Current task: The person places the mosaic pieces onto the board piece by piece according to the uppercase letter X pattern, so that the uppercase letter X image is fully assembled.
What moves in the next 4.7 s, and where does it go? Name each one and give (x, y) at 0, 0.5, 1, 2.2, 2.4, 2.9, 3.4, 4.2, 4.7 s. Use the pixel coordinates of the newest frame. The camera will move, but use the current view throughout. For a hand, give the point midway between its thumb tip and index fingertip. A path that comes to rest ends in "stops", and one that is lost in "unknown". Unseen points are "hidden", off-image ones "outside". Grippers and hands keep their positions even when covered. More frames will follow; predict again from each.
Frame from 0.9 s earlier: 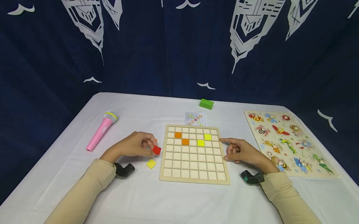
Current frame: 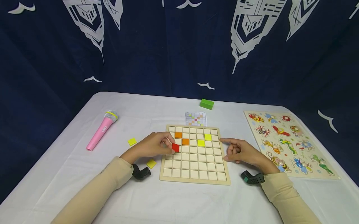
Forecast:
red square tile: (176, 147) (185, 146) (191, 148) (194, 149) stops
yellow square tile: (132, 142) (132, 142) (132, 142) (132, 142) (132, 142) hidden hidden (133, 141) (140, 140)
left hand: (177, 149) (188, 147) (193, 149) (195, 149) (192, 147) (169, 142) (149, 139) (136, 141) (142, 142)

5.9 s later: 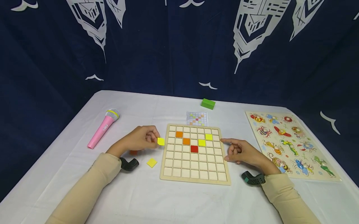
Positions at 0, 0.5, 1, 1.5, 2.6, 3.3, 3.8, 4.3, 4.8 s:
yellow square tile: (161, 141) (174, 147) (184, 149) (186, 154) stops
left hand: (161, 143) (175, 149) (185, 151) (188, 155) (188, 157) (187, 156) (179, 146) (163, 138) (157, 141)

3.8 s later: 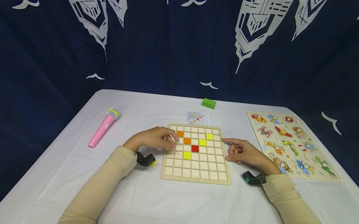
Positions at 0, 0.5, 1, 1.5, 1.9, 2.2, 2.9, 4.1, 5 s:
orange square tile: (154, 140) (154, 140) (154, 140) (155, 140) (156, 137) (156, 135) (166, 132) (197, 148) (203, 156)
left hand: (180, 145) (164, 137) (158, 140) (157, 140) (158, 139) (159, 137) (168, 134) (200, 149) (207, 157)

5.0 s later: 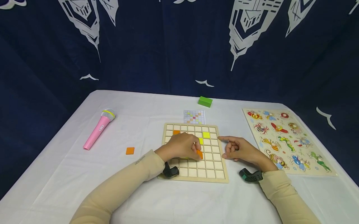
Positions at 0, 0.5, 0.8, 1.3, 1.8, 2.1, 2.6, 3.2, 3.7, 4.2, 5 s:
yellow square tile: (149, 163) (149, 163) (149, 163) (149, 163) (149, 163) (149, 163) (149, 163) (150, 161) (156, 155) (166, 158) (174, 161)
left hand: (203, 156) (204, 156) (203, 156) (194, 150) (178, 152) (162, 158) (152, 162) (152, 162) (157, 157) (167, 160) (174, 163)

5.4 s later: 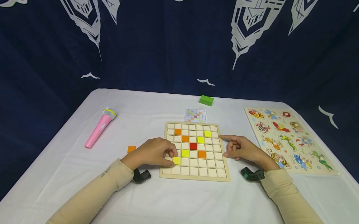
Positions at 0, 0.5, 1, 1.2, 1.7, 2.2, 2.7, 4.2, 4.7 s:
orange square tile: (131, 149) (131, 149) (131, 149) (131, 149) (131, 149) (131, 149) (133, 150) (169, 148) (184, 150)
left hand: (177, 163) (177, 163) (169, 156) (160, 154) (141, 148) (131, 150) (134, 152) (168, 149) (184, 151)

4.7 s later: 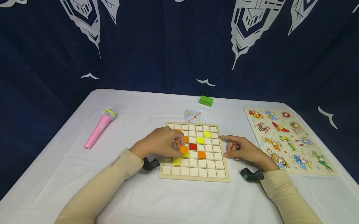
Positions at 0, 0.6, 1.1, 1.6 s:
orange square tile: (184, 150) (202, 156) (209, 161) (212, 163)
left hand: (184, 151) (203, 157) (210, 162) (213, 163)

